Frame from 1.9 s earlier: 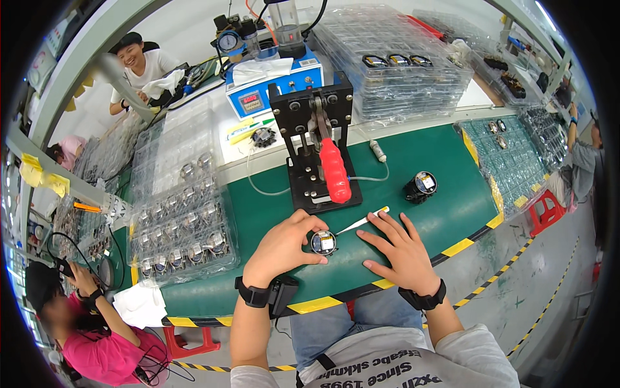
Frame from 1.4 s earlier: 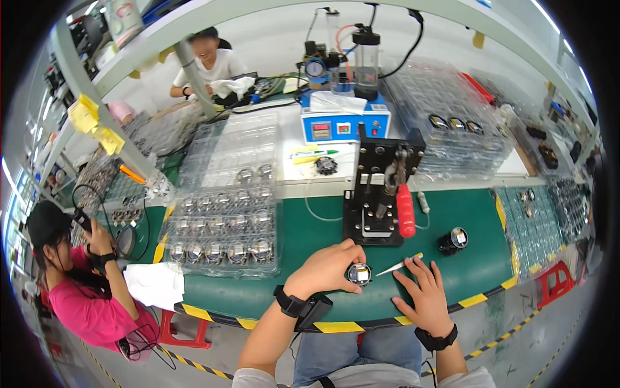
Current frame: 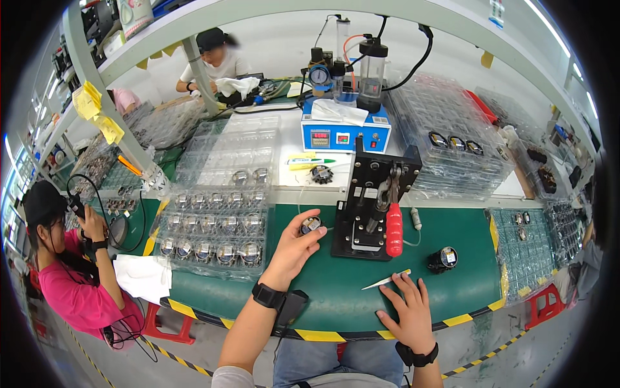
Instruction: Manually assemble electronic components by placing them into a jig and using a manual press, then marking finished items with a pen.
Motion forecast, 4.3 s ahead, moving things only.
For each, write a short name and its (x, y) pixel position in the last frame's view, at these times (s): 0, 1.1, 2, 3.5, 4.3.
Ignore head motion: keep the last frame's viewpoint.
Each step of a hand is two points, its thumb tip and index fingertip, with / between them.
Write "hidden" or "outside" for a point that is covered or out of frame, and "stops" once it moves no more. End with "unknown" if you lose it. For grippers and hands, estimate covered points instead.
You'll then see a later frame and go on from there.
red-handled press lever: (394, 230) (394, 230) (394, 230) (393, 89) (401, 224)
left hand: (323, 230)/(321, 211) (331, 241)/(315, 221) (329, 242)/(315, 219) (367, 253)/(361, 227) (347, 282)/(356, 265)

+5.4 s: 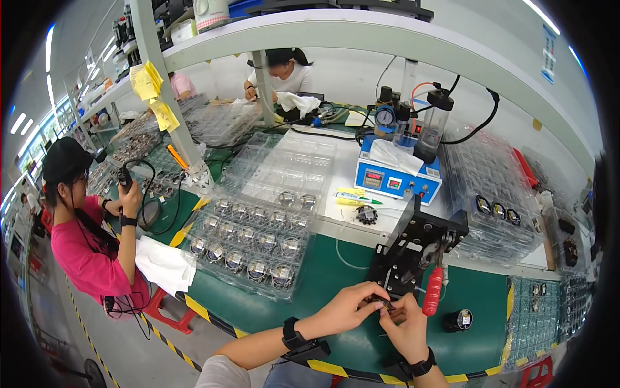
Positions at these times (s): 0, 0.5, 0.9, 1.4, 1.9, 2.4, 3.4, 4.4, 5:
round black watch module: (379, 302) (384, 310) (384, 303) (391, 294) (387, 301) (381, 312) (376, 318) (382, 354) (493, 297)
left hand: (381, 305)/(388, 296) (384, 309)/(389, 300) (383, 303)/(389, 290) (381, 299)/(381, 293) (379, 304)/(379, 297) (378, 311)/(378, 308) (376, 306)/(373, 318) (387, 304)/(391, 302) (375, 303)/(381, 302)
right hand: (382, 312)/(393, 307) (383, 316)/(397, 315) (391, 306)/(401, 300) (399, 298)/(403, 289) (382, 310)/(392, 287) (371, 324)/(386, 296) (363, 329)/(379, 309) (385, 361)/(374, 344) (490, 313)/(496, 283)

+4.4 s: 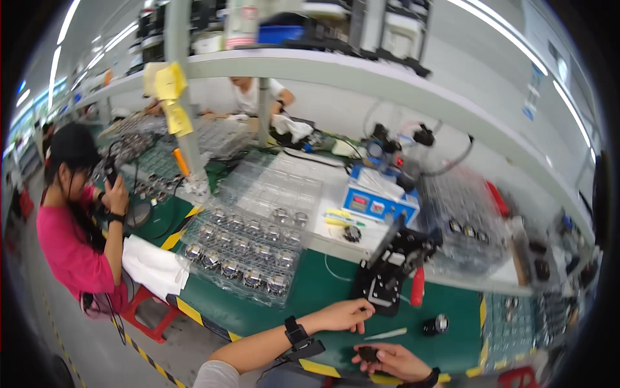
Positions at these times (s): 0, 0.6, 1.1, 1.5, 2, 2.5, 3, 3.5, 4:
round black watch module: (369, 354) (467, 299) (441, 319) (433, 321) (436, 315) stops
left hand: (370, 310)/(373, 310) (360, 309)/(364, 309) (360, 308)/(365, 309) (362, 310)/(367, 311) (363, 311)/(368, 312) (363, 315)/(366, 315) (361, 315)/(365, 315) (357, 319)/(366, 316) (354, 317)/(361, 317)
right hand: (374, 359)/(361, 346) (465, 313)/(469, 287) (437, 334)/(435, 312) (432, 336)/(430, 318) (433, 328)/(432, 302) (515, 326)/(537, 304) unknown

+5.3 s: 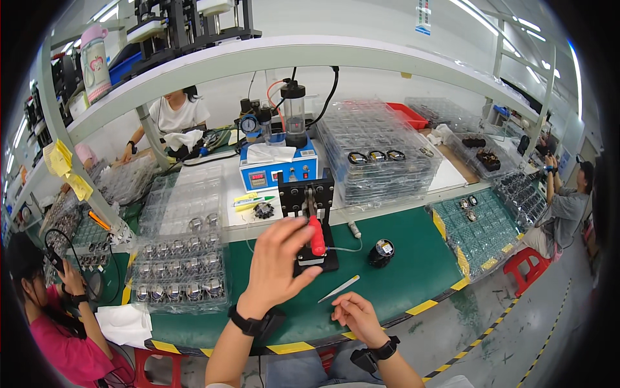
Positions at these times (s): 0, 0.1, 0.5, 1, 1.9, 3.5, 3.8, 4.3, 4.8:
red-handled press lever: (317, 236) (319, 238) (336, 164) (302, 159) stops
left hand: (307, 252)/(301, 228) (324, 252)/(325, 231) (351, 171)/(334, 166) (377, 309)/(367, 299) outside outside outside outside outside
right hand: (344, 302)/(334, 303) (345, 300)/(336, 301) (340, 271)/(340, 255) (313, 246)/(319, 240) (234, 279)/(219, 269) (212, 289)/(198, 273) (214, 286)/(199, 273) (212, 286)/(197, 274) (208, 319)/(190, 293)

